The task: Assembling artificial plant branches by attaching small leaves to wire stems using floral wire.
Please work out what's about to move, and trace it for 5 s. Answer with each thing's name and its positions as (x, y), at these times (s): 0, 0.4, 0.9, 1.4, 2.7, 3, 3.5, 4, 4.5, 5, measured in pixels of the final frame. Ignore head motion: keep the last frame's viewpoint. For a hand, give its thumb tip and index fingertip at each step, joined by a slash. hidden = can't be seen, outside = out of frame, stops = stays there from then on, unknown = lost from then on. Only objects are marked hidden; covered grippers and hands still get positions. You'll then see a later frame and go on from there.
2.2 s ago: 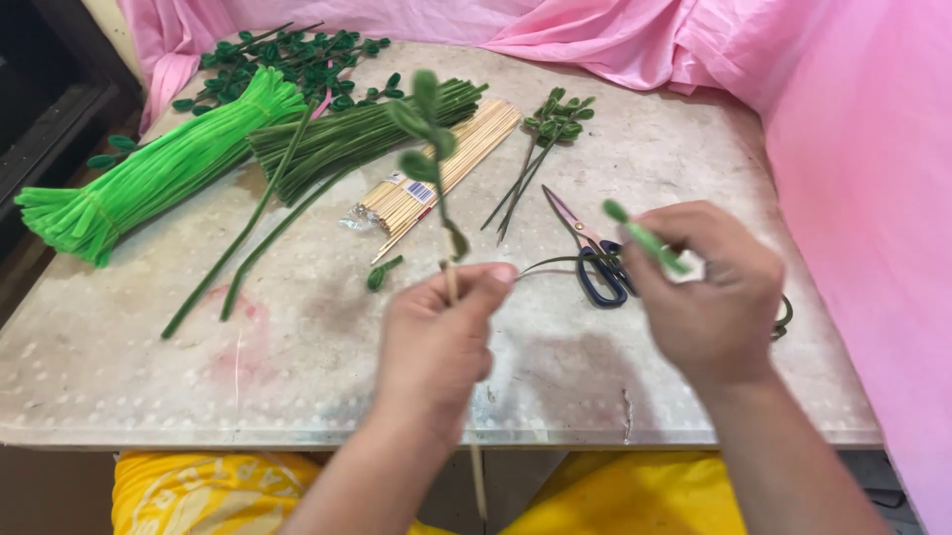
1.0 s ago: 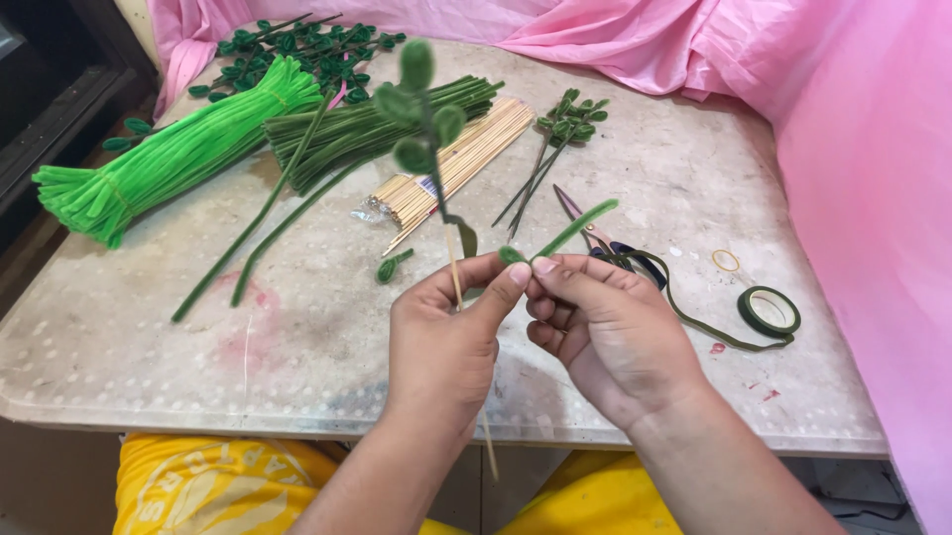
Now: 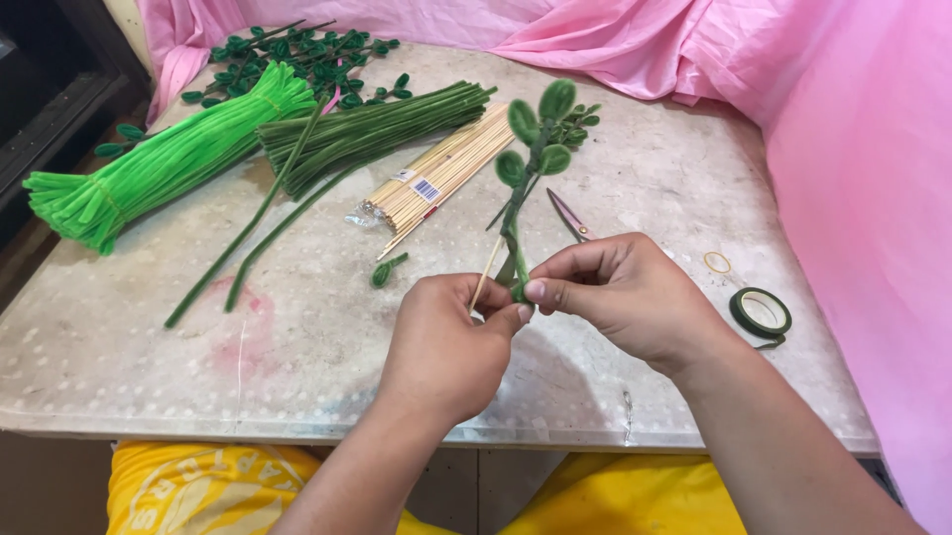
wooden skewer stem with green leaves: (503, 233) (431, 219) (438, 241) (440, 233) (532, 247) (516, 240) (535, 244) (509, 241) (513, 258) (514, 265)
green pipe cleaner leaf piece: (518, 270) (558, 246) (559, 245) (552, 266) (538, 298) (557, 281) (548, 315) (535, 322) (529, 344) (535, 354)
dark green floral tape strip: (506, 269) (466, 249) (478, 249) (469, 248) (532, 276) (539, 266) (544, 274) (527, 279) (526, 300) (524, 311)
left hand: (527, 307)/(515, 327) (507, 281)/(504, 273) (538, 263)/(529, 254) (526, 279)/(512, 292) (546, 320)/(503, 343) (562, 301)/(540, 328) (555, 333)/(535, 347) (543, 326)/(539, 347) (532, 352)/(529, 367) (530, 369)/(504, 374)
right hand: (528, 292)/(526, 292) (554, 267)/(546, 267) (548, 263)/(555, 259) (538, 279)/(540, 288) (530, 311)/(543, 327) (558, 282)/(582, 295) (546, 308)/(561, 323) (543, 307)/(547, 300) (545, 328)/(546, 340) (552, 345)/(532, 345)

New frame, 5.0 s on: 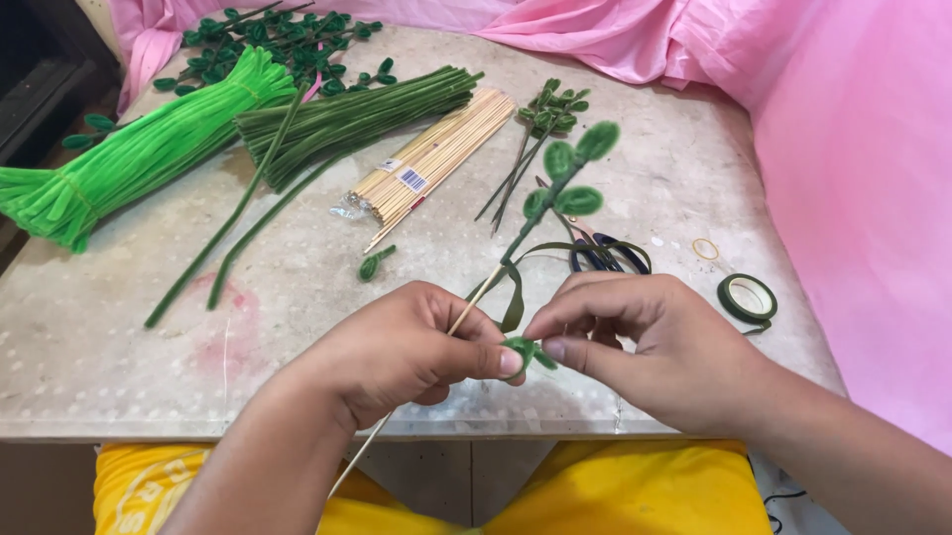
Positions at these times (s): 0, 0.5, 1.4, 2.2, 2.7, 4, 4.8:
wooden skewer stem with green leaves: (503, 263) (500, 267) (509, 249) (513, 277) (423, 275) (331, 263) (395, 278)
green pipe cleaner leaf piece: (525, 352) (525, 363) (533, 354) (519, 391) (461, 379) (352, 300) (348, 302)
dark green floral tape strip: (513, 309) (515, 311) (524, 300) (508, 320) (465, 308) (518, 269) (518, 269)
left hand: (521, 367)/(494, 374) (522, 374)/(489, 378) (538, 363)/(511, 372) (524, 397)/(505, 405) (461, 362)/(448, 380) (364, 315)/(367, 319) (380, 314)/(377, 329)
right hand: (542, 344)/(522, 344) (536, 363)/(529, 358) (547, 335)/(545, 335) (536, 387)/(555, 407) (497, 371)/(517, 379) (398, 299)/(380, 272) (422, 306)/(414, 319)

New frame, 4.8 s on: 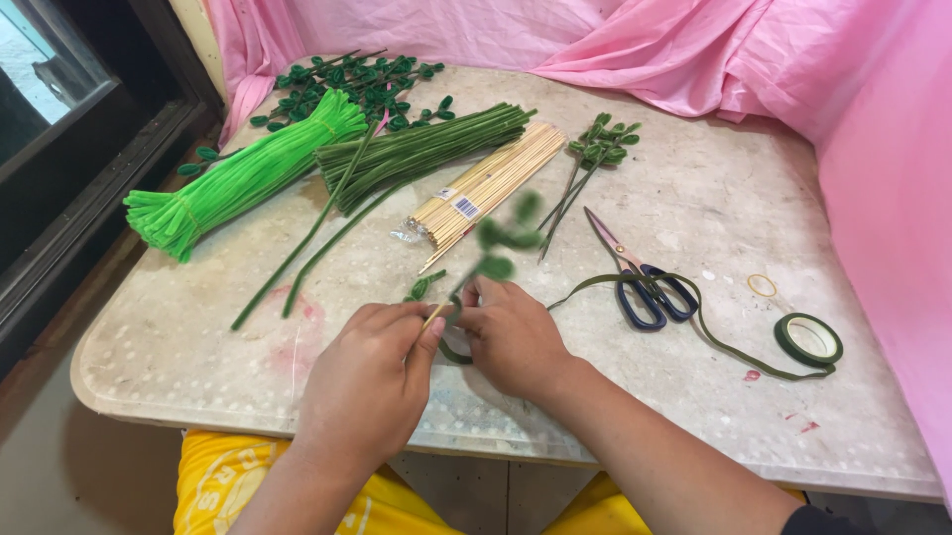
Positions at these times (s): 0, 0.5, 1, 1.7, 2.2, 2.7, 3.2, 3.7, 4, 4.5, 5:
wooden skewer stem with green leaves: (451, 297) (436, 335) (440, 340) (420, 316) (386, 274) (418, 268) (405, 265) (463, 274) (468, 271) (488, 267) (471, 266)
green pipe cleaner leaf piece: (411, 316) (409, 317) (401, 308) (401, 316) (401, 312) (426, 329) (426, 329) hidden hidden hidden hidden
dark green floral tape strip: (573, 291) (573, 291) (573, 291) (573, 291) (573, 291) (556, 316) (512, 334) stops
left hand: (436, 329)/(432, 343) (413, 357)/(406, 364) (422, 360)/(415, 365) (403, 334)/(404, 311) (369, 308)/(370, 362) (419, 308)/(422, 366) (401, 298)/(430, 299) (464, 306)/(487, 292) (468, 293)/(494, 293) (479, 288)/(511, 300) (469, 286)/(496, 298)
right hand: (472, 325)/(464, 336) (462, 321)/(425, 313) (451, 328)/(418, 316) (430, 327)/(425, 319) (429, 317)/(426, 311) (453, 295)/(441, 299) (464, 273)/(455, 284) (478, 230)/(483, 219) (492, 230)/(497, 238) (508, 204)/(493, 210) (482, 217)/(489, 236)

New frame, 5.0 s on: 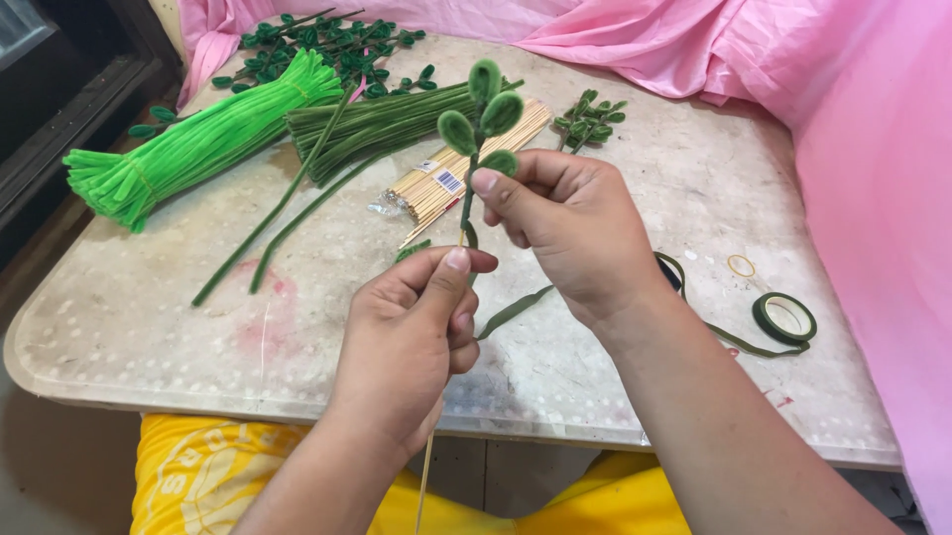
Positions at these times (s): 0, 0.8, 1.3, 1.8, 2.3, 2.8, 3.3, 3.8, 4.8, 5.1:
wooden skewer stem with green leaves: (464, 230) (338, 234) (412, 227) (435, 209) (444, 203) (458, 230) (468, 226) (440, 215) (495, 233) (492, 237)
green pipe cleaner leaf piece: hidden (400, 279) (498, 216) (485, 213) (493, 204) (509, 259) (486, 206) (509, 189) (520, 218) (517, 220)
dark green floral tape strip: (513, 309) (513, 309) (513, 309) (513, 309) (513, 309) (513, 309) (513, 309) (513, 309) (592, 344) (608, 344)
left hand: (461, 252)/(490, 266) (340, 254)/(371, 263) (414, 244)/(441, 257) (468, 226)/(466, 243) (480, 242)/(466, 257) (508, 279)/(486, 294) (497, 250)/(516, 275) (457, 236)/(484, 271) (483, 259)/(489, 287) (480, 260)/(496, 232)
right hand: (477, 175)/(484, 196) (405, 292)/(416, 290) (491, 219)/(495, 199) (493, 208)/(476, 199) (495, 218)/(493, 204) (505, 276)/(544, 294) (486, 213)/(465, 216) (516, 197)/(506, 222) (522, 219)/(528, 240) (527, 226)/(522, 243)

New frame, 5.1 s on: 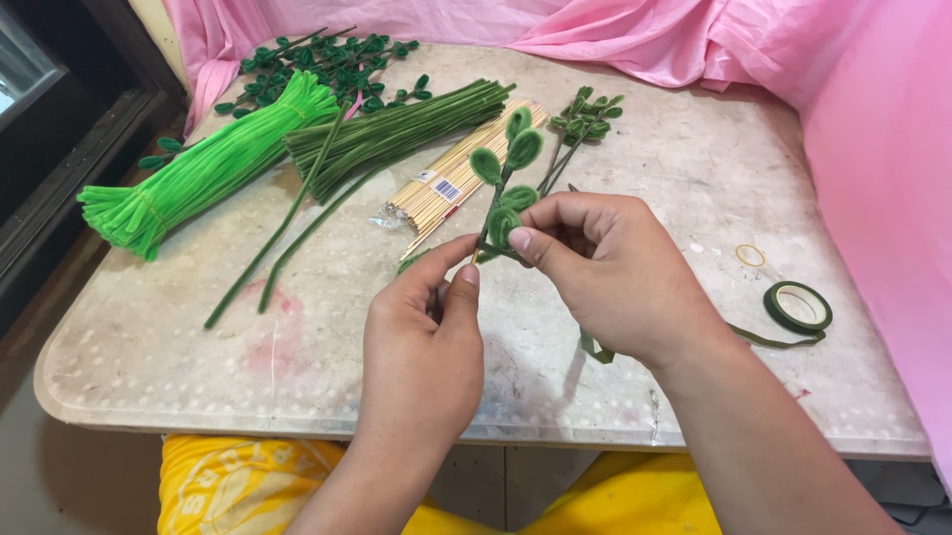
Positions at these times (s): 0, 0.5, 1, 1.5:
wooden skewer stem with green leaves: (480, 247) (494, 256) stops
green pipe cleaner leaf piece: (503, 229) (500, 233) (494, 241) (485, 241)
dark green floral tape strip: (597, 349) (581, 356) (588, 362) (582, 364)
left hand: (469, 270)/(485, 241) (486, 272)/(494, 251) (492, 275)/(504, 270) (484, 272)/(502, 290)
right hand: (515, 233)/(511, 251) (510, 236)/(512, 251) (507, 243)/(511, 266) (502, 258)/(498, 273)

